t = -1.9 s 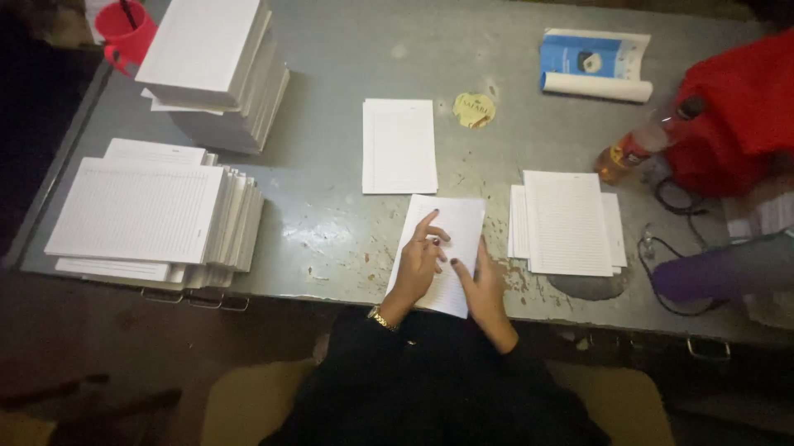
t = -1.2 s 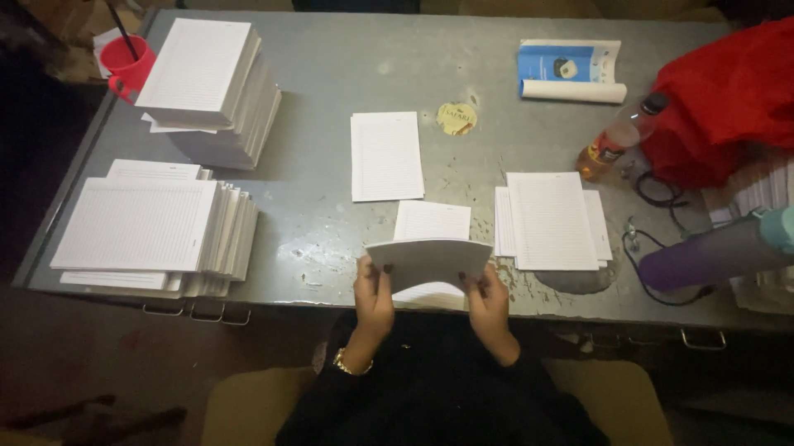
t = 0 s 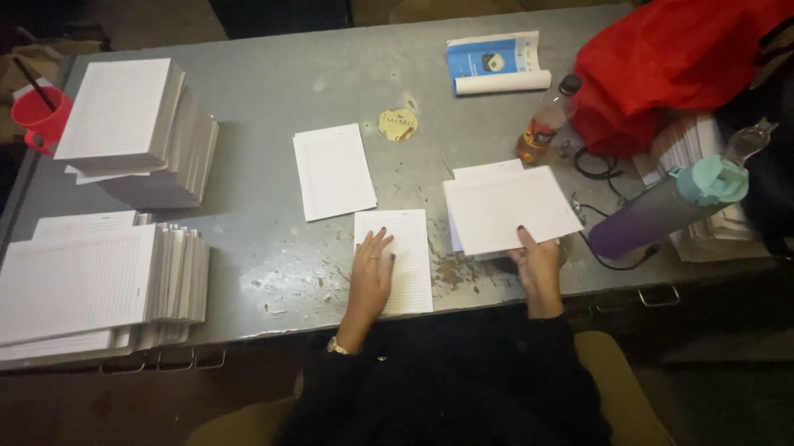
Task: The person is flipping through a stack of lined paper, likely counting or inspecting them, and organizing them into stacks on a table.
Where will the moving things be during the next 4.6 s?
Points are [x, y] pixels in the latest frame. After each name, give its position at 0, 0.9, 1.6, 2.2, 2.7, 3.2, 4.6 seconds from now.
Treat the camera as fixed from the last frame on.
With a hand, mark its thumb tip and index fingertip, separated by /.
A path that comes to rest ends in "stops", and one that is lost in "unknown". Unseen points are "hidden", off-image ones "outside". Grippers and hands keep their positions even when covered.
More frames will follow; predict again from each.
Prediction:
bundle of white lined paper: [395, 261] [395, 261] [366, 265] [321, 159] [327, 153] [338, 188] [376, 276]
left hand: [393, 254]/[394, 238] [398, 267]/[396, 246] [350, 246]/[339, 225] [344, 194]/[311, 177] [322, 179]/[280, 164] [339, 230]/[329, 216] [359, 277]/[368, 262]
right hand: [521, 225]/[534, 221] [517, 253]/[519, 268] [436, 295]/[431, 291] [369, 195]/[382, 179] [366, 203]/[376, 177] [366, 206]/[388, 186] [435, 270]/[432, 248]

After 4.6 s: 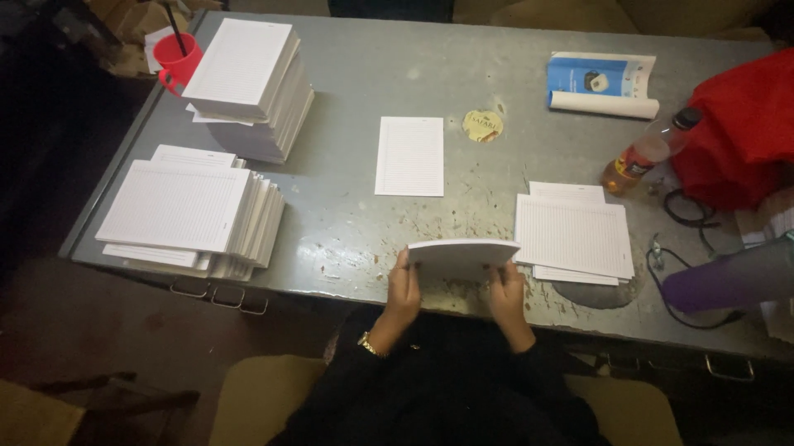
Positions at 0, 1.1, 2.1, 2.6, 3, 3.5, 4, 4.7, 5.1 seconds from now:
bundle of white lined paper: [462, 258] [449, 251] [447, 258] [435, 264] stops
left hand: [417, 263]/[430, 251] [425, 249]/[408, 225] [451, 260]/[454, 261] [457, 246]/[468, 252] [465, 255]/[458, 251] stops
right hand: [489, 277]/[491, 254] [469, 267]/[479, 248] [470, 250]/[484, 227] [468, 272]/[476, 243] [461, 262]/[469, 236] [468, 261]/[477, 238] stops

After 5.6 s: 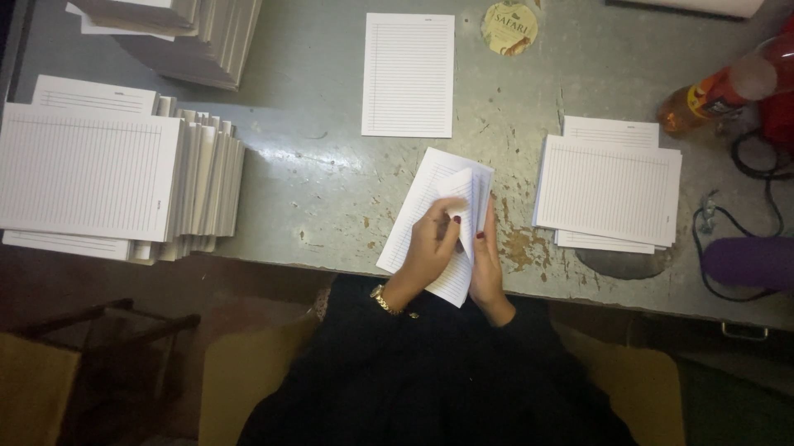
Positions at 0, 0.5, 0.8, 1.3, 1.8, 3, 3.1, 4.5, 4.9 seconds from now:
left hand: [458, 220]/[464, 204] [481, 230]/[474, 218] [478, 228]/[473, 218] [479, 228]/[473, 217] [477, 228]/[472, 219] [478, 228]/[472, 216] [477, 228]/[471, 217] [466, 223]/[460, 196] [473, 225]/[476, 222]

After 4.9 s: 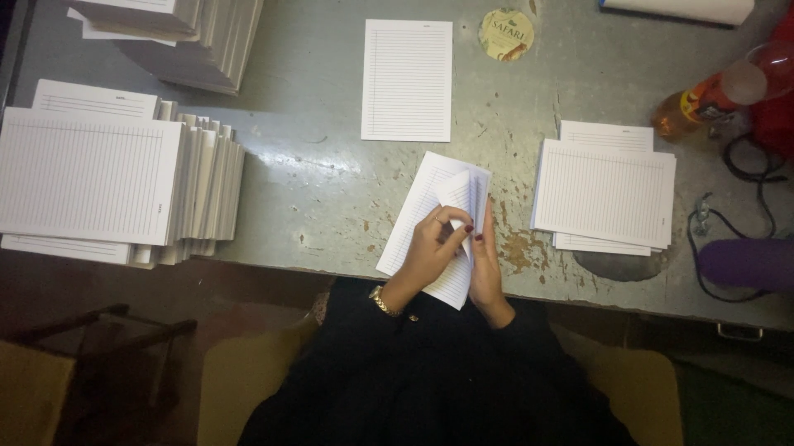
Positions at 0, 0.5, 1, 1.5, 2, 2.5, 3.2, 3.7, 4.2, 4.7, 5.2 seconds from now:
left hand: [472, 227]/[474, 224] [473, 229]/[473, 223] [473, 229]/[471, 223] [473, 227]/[471, 222] [457, 226]/[469, 214] [474, 229]/[472, 222] [475, 228]/[472, 220] [474, 227]/[472, 219] [473, 227]/[472, 218] [469, 225]/[468, 222] [464, 226]/[450, 193]

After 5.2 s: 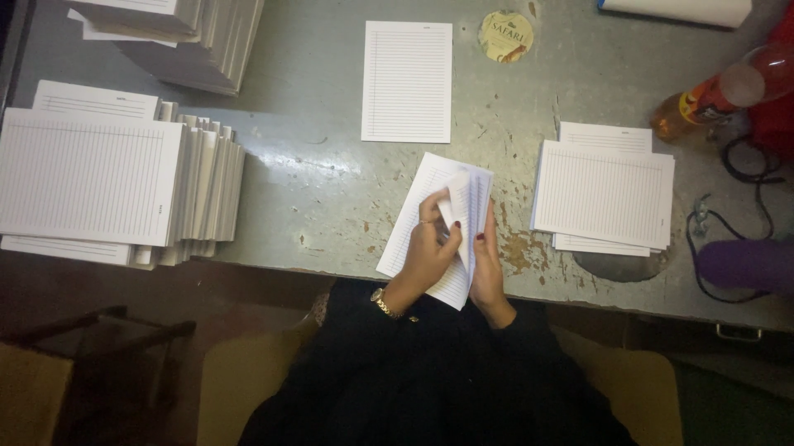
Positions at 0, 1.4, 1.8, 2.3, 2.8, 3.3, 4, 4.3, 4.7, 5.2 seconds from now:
left hand: [463, 226]/[450, 193] [472, 227]/[469, 219] [448, 227]/[461, 211] [472, 229]/[468, 224] [471, 229]/[468, 224] [473, 229]/[469, 224] [459, 227]/[469, 222] [475, 230]/[468, 225] [472, 230]/[465, 225] [459, 227]/[443, 187]

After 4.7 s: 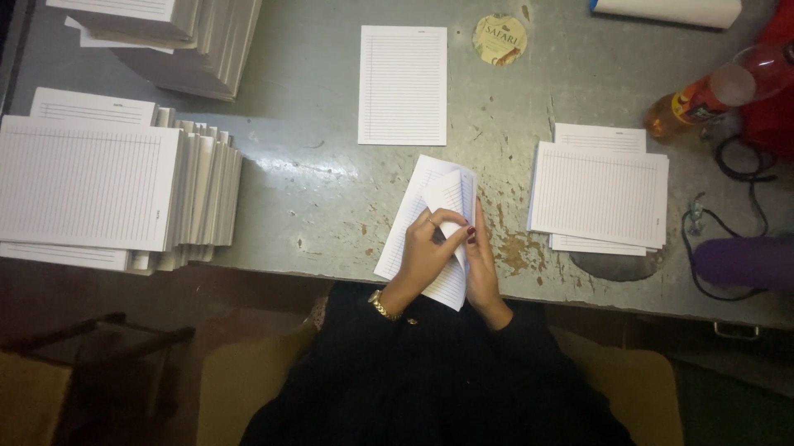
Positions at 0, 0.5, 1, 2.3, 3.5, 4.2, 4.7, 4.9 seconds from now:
bundle of white lined paper: [429, 230] [430, 231] [429, 231] [429, 231] [428, 231] [436, 238] [446, 234] [450, 231]
left hand: [469, 232]/[462, 227] [456, 229]/[439, 189] [470, 230]/[462, 225] [468, 231]/[463, 224] [466, 228]/[462, 223] [429, 235]/[424, 197] [405, 248]/[409, 224] [416, 258]/[419, 237]
right hand: [472, 237]/[481, 202] [473, 236]/[481, 203] [470, 236]/[478, 202] [469, 236]/[476, 200] [472, 236]/[478, 201] [457, 253]/[470, 219] [485, 259]/[489, 234] [477, 244]/[474, 231]

